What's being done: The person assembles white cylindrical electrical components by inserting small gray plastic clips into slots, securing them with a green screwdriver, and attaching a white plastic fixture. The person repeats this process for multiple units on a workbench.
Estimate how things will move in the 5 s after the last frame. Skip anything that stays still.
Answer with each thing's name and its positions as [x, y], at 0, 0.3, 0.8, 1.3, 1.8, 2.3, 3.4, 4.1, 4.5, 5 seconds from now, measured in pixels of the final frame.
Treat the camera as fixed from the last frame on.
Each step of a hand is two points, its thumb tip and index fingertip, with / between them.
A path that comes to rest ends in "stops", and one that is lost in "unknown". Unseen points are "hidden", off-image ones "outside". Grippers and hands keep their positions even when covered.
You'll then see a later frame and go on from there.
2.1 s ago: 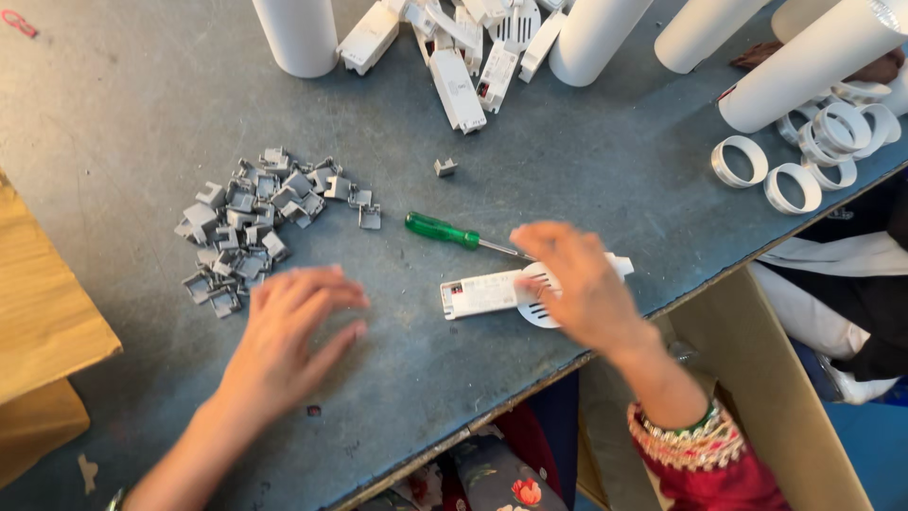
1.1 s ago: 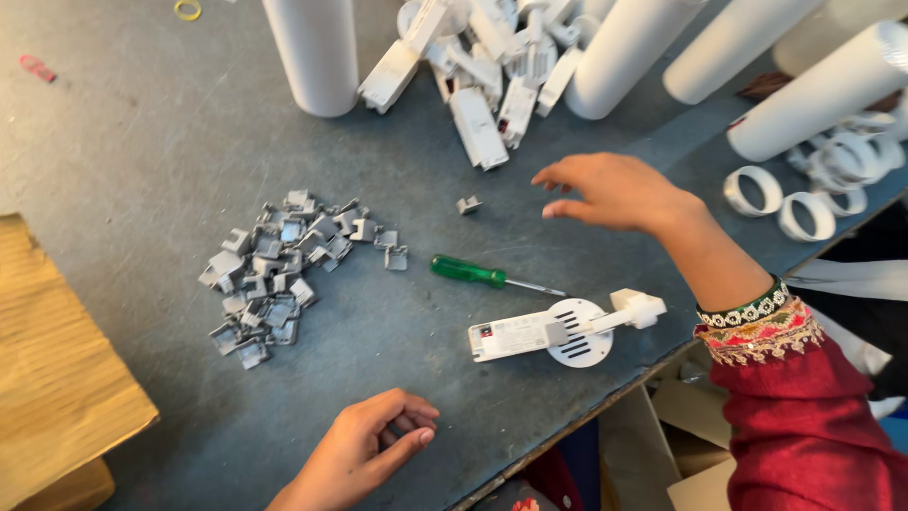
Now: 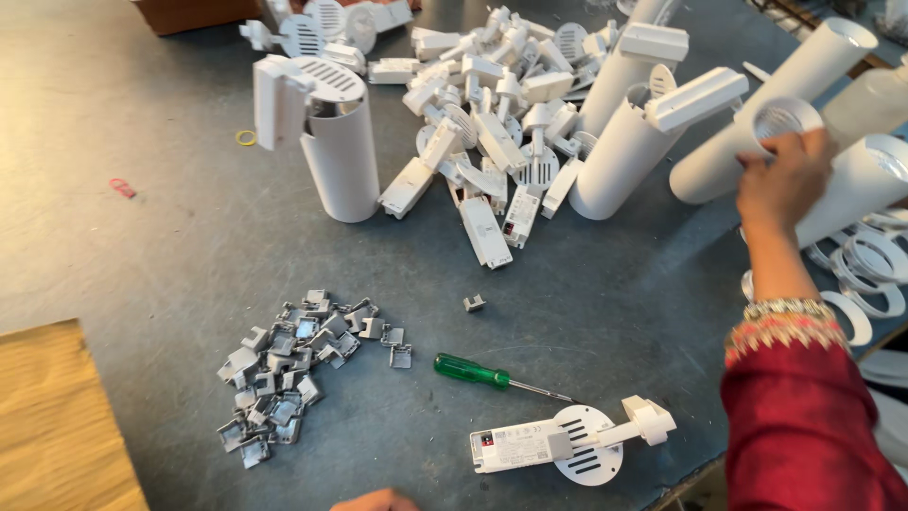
white cylindrical housing with notch and wires: [738, 153] [689, 220] [741, 201] [741, 201] [741, 201] [741, 201] [741, 201] [741, 201] [738, 205] [446, 345]
white cylinder lamp with fixture on top: [338, 149] [338, 149] [323, 142] [324, 125] [336, 118] [322, 127] [650, 138] [643, 145] stops
white cylinder lamp with fixture on top: [624, 153] [624, 153] [624, 153] [639, 106] [671, 64] [680, 56] [680, 56] [680, 56] [680, 56] hidden
left hand: [416, 509]/[413, 496] [388, 260]/[302, 208] [338, 159]/[259, 124] [353, 173]/[276, 144] [358, 177]/[285, 145] [351, 176]/[280, 142] [660, 177]/[624, 114] [645, 204]/[586, 143] [738, 231]/[708, 149] [417, 363]/[389, 309]
right hand: [746, 165]/[763, 161] [718, 206]/[743, 196] [590, 258]/[626, 208] [587, 157]/[645, 136] [630, 96]/[692, 87] [603, 135]/[654, 116] [663, 335]/[653, 335] [665, 323]/[658, 328] [661, 324]/[655, 329] [703, 329]/[696, 330]

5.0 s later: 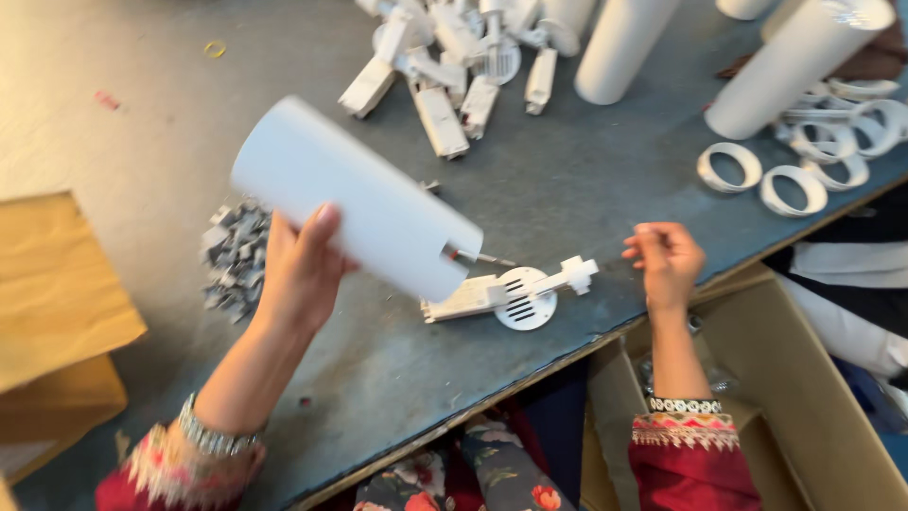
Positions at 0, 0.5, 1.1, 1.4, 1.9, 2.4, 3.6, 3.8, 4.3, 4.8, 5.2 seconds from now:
white cylindrical housing with notch and wires: [357, 199] [291, 352] [297, 365] [299, 361] [304, 358] [301, 341] [299, 376] [296, 387] [314, 382] [318, 375] [304, 374]
left hand: [329, 210]/[327, 182] [259, 368]/[287, 338] [269, 385]/[287, 356] [267, 383]/[292, 356] [282, 435]/[280, 418] [364, 401]/[375, 304] [360, 434]/[361, 379] [350, 433]/[348, 396] [391, 354]/[394, 351] [392, 350]/[392, 340] [392, 345]/[389, 338]
right hand: [643, 224]/[640, 227] [404, 358]/[384, 351] [416, 370]/[402, 366] [413, 393]/[396, 368] [411, 357]/[397, 352] [410, 350]/[391, 334] [399, 347]/[402, 352] [393, 356]/[395, 355] [403, 335]/[410, 323] [374, 445]/[408, 342] [365, 444]/[397, 346]

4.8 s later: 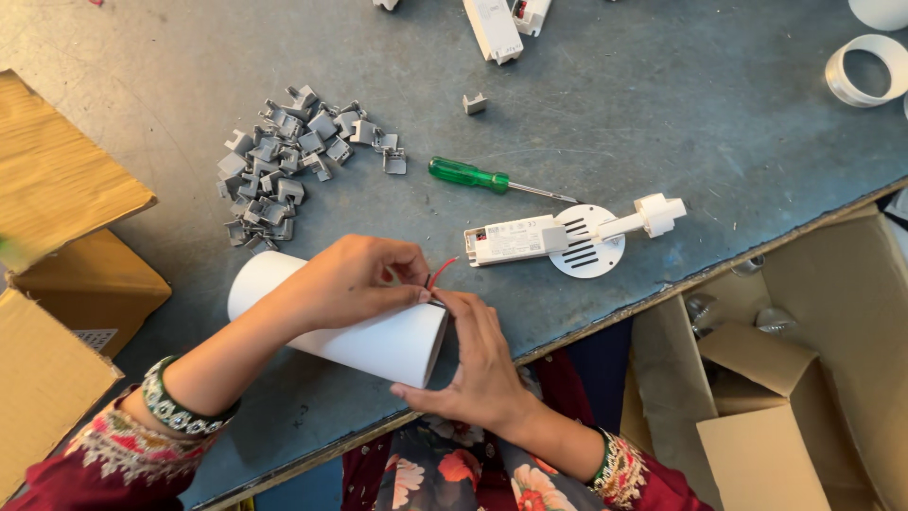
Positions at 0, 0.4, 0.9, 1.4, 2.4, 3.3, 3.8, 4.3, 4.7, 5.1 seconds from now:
white fixture with driver box and vented disc: [570, 238] [570, 238] [568, 233] [536, 266] [512, 266] stops
small green-handled screwdriver: [499, 182] [499, 182] [499, 182] [499, 182] [478, 154] [449, 249] [431, 259] [429, 259] [429, 255] [436, 251]
right hand: [399, 391]/[439, 287] [389, 390]/[427, 291] [544, 266]/[530, 223] [514, 301]/[501, 256] [480, 178]/[478, 129] [492, 262]/[512, 203] [479, 279]/[475, 237] [460, 272]/[474, 244] [458, 263]/[470, 237] [468, 253]/[492, 218]

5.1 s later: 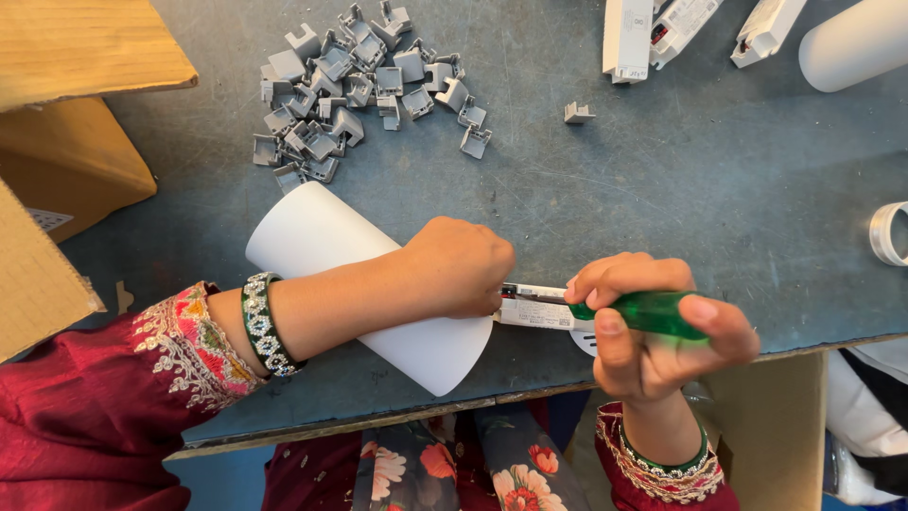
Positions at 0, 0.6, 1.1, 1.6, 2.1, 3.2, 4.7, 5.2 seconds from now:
white cylindrical housing with notch and wires: [370, 290] [371, 286] [376, 285] [383, 282] [382, 275] [389, 270] [354, 284] [367, 269]
white fixture with driver box and vented disc: [593, 312] [593, 312] [593, 312] [593, 312] [593, 312] [593, 312] [593, 312] [575, 304]
small green-handled screwdriver: [603, 307] [570, 311] [592, 283] [601, 283] [590, 291] [582, 300] [621, 198] [621, 198]
small gray plastic clip: hidden hidden hidden hidden hidden hidden [519, 242] [487, 297]
left hand: [484, 296]/[479, 282] [487, 299]/[481, 279] [485, 301]/[479, 283] [479, 291]/[482, 263] [482, 280]/[487, 280] [496, 279]/[514, 233] [506, 264]/[509, 218] [365, 347]/[472, 298]
right hand: [609, 307]/[691, 301] [558, 307]/[620, 316] [600, 277]/[675, 264] [604, 278]/[684, 270] [585, 294]/[656, 285] [571, 300]/[637, 311] [527, 257]/[523, 216] [488, 311]/[488, 274]

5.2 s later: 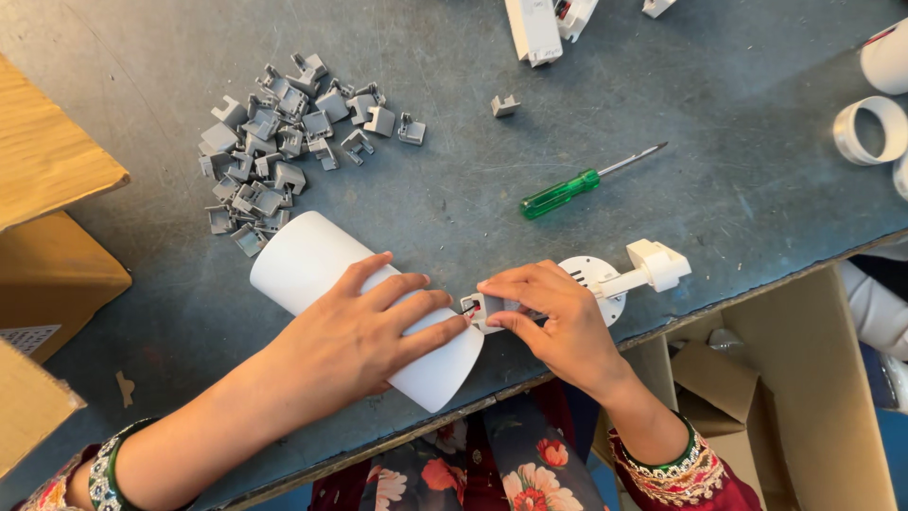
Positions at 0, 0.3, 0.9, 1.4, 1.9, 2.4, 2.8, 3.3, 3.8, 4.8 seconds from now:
white cylindrical housing with notch and wires: [367, 311] [378, 293] [390, 261] [384, 259] [385, 260] [378, 291] [369, 305] [368, 304] [368, 305] [378, 310]
small gray plastic clip: [490, 308] [492, 308] [495, 302] [488, 303] [485, 301] [490, 309] [495, 316] [499, 320] [492, 329] [486, 331]
left hand: [384, 384]/[475, 313] [417, 340]/[475, 302] [412, 330]/[478, 298] [410, 334]/[477, 300] [414, 336]/[479, 302] [404, 360]/[468, 332] [405, 370]/[462, 353] [413, 373]/[465, 356] [410, 371]/[463, 357] [408, 371]/[463, 364]
right hand: [494, 321]/[485, 286] [497, 319]/[481, 291] [495, 319]/[484, 291] [494, 316]/[483, 292] [491, 315]/[488, 295] [499, 329]/[498, 308] [496, 333]/[481, 293] [486, 330]/[485, 298] [480, 336]/[481, 306] [480, 334]/[474, 308]

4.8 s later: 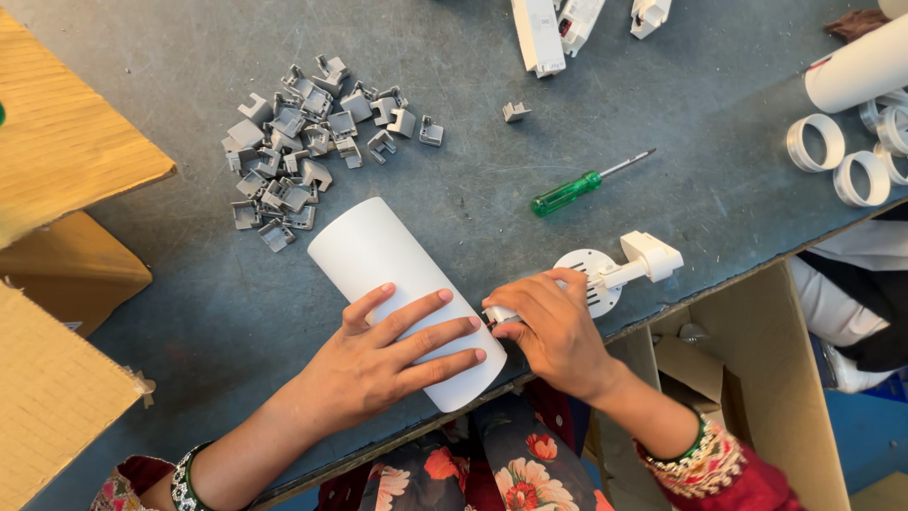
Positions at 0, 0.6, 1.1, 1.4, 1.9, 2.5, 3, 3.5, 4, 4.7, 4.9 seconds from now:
white cylindrical housing with notch and wires: [407, 304] [404, 311] [614, 242] [631, 308] [614, 365] [618, 340] [605, 347] [564, 387] [576, 388] [582, 388] [576, 379]
white fixture with driver box and vented disc: [579, 287] [585, 297] [715, 239] [660, 252] [650, 264] [888, 317] [905, 316] [820, 296] [860, 318] [819, 398] [810, 371]
small gray plastic clip: [502, 324] hidden hidden hidden hidden hidden [710, 340] [672, 350] [673, 342] [668, 357] [667, 361]
left hand: [430, 363]/[485, 354] [414, 360]/[478, 324] [571, 323]/[639, 170] [585, 380]/[666, 229] [569, 421]/[653, 288] [583, 399]/[643, 264] [575, 414]/[622, 274] [570, 443]/[616, 303] [596, 455]/[613, 298] [552, 460]/[614, 327] [557, 461]/[621, 312]
right hand: [496, 327]/[491, 303] [505, 336]/[505, 283] [621, 321]/[680, 264] [593, 260]/[648, 223] [609, 274]/[632, 226] outside outside/[907, 304] [824, 350]/[821, 268] [832, 370]/[828, 289] [814, 462]/[840, 378] [809, 432]/[825, 352]

